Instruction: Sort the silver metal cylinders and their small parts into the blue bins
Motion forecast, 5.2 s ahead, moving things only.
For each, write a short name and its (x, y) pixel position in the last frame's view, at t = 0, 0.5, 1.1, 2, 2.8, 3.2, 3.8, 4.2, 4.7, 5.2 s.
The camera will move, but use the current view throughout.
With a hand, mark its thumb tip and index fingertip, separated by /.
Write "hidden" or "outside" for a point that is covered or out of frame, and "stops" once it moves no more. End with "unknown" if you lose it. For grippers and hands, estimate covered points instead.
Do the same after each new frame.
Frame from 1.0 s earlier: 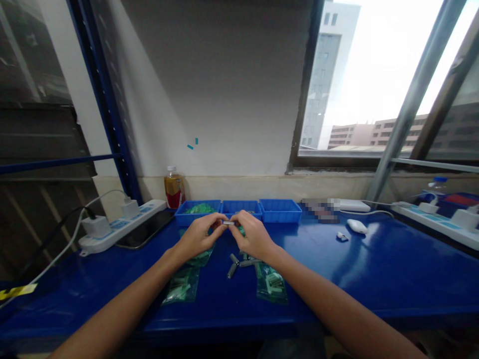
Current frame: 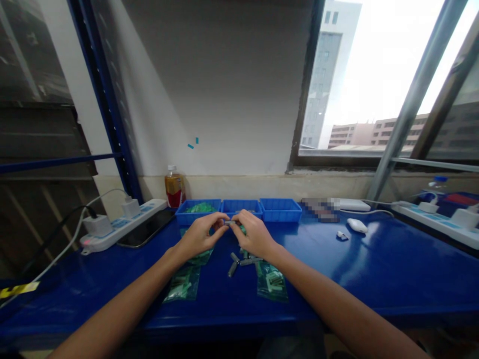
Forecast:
silver metal cylinder: (229, 222) (229, 223) (240, 207) hidden (238, 211) stops
silver metal cylinder: (235, 258) (235, 258) (234, 258) (227, 238) (228, 225) (227, 224) stops
left hand: (226, 228)/(228, 221) (226, 225)/(227, 223) (232, 262)/(234, 256) (225, 237)/(224, 237) (226, 229)/(227, 222) (226, 226)/(226, 226) (225, 228)/(227, 222) (226, 224)/(226, 226) (226, 226)/(228, 223) (226, 229)/(229, 218)
right hand: (232, 225)/(230, 226) (231, 227)/(231, 225) (241, 208)/(244, 207) (233, 207)/(235, 209) (231, 227)/(233, 228) (230, 228)/(231, 225) (231, 223)/(232, 229) (231, 226)/(231, 225) (231, 225)/(231, 226) (232, 222)/(233, 228)

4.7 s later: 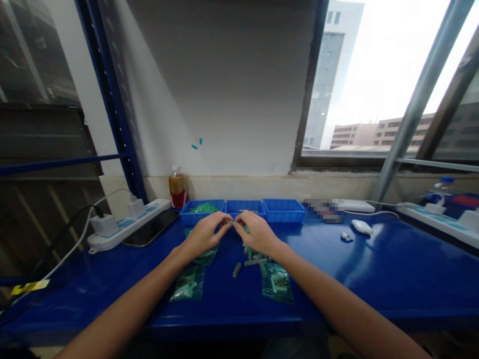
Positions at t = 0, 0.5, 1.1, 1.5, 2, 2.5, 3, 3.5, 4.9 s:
silver metal cylinder: (237, 269) (237, 269) (237, 269) (237, 269) (237, 269) (237, 269) (237, 269) (237, 261) (232, 225)
left hand: (230, 226)/(232, 223) (231, 229)/(233, 218) (231, 227)/(232, 219) (230, 225)/(231, 223) (227, 222)/(228, 227) (229, 225)/(229, 232) (230, 223)/(227, 233) (235, 258)/(235, 251) (228, 227)/(229, 227)
right hand: (235, 225)/(236, 226) (237, 222)/(237, 228) (237, 223)/(236, 226) (234, 224)/(235, 226) (237, 221)/(237, 230) (236, 224)/(239, 232) (233, 227)/(234, 227) (260, 211)/(262, 212) (236, 222)/(240, 234)

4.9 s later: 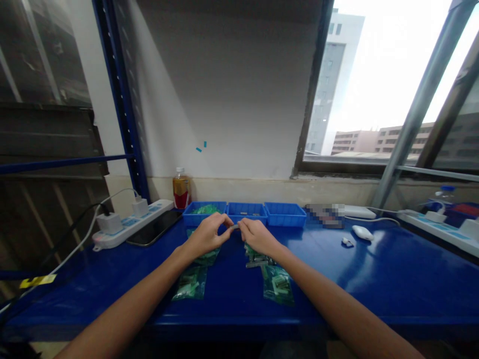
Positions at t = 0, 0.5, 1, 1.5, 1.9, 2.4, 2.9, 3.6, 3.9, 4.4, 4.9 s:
right hand: (238, 223)/(242, 236) (239, 225)/(243, 236) (239, 227)/(240, 237) (239, 224)/(237, 228) (238, 227)/(236, 226) stops

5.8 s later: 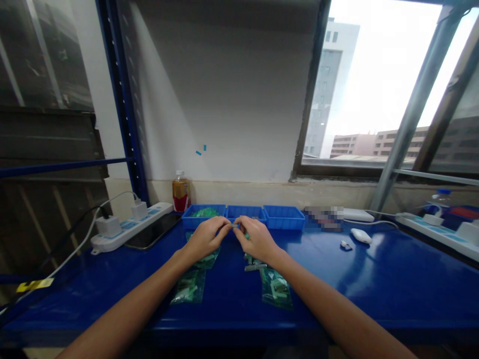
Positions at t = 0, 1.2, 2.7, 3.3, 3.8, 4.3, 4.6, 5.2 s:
left hand: (230, 227)/(231, 230) (231, 229)/(233, 225) (240, 252)/(242, 254) (239, 251)/(247, 247) (231, 246)/(234, 247) (230, 237)/(233, 236) stops
right hand: (236, 230)/(234, 228) (235, 228)/(235, 228) (261, 217)/(263, 218) (262, 217)/(262, 217) (259, 218)/(261, 217) (240, 228)/(238, 233) stops

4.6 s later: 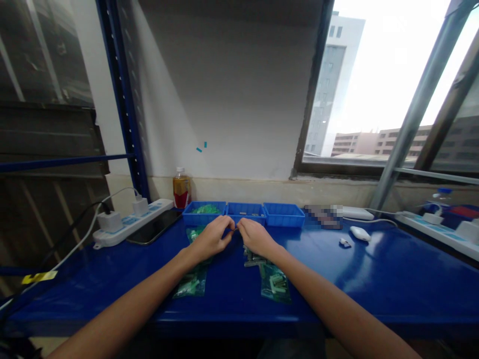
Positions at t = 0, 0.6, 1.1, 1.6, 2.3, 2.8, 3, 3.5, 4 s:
small silver metal part: (236, 228) (237, 228) (236, 227) (233, 224) (233, 222) (234, 223) (234, 225) (236, 226) (271, 201)
left hand: (230, 233)/(233, 232) (232, 232)/(233, 232) (233, 232)/(234, 228) (232, 225)/(231, 227) (232, 225)/(233, 221) (232, 227)/(232, 224) (233, 229)/(233, 227) (234, 230)/(234, 231) (234, 237)/(235, 236)
right hand: (239, 226)/(239, 232) (239, 227)/(239, 231) (240, 225)/(239, 230) (237, 228)/(234, 225) (235, 224)/(234, 222) (236, 221)/(233, 225) (237, 223)/(236, 229) (237, 226)/(239, 232) (270, 203)/(268, 205)

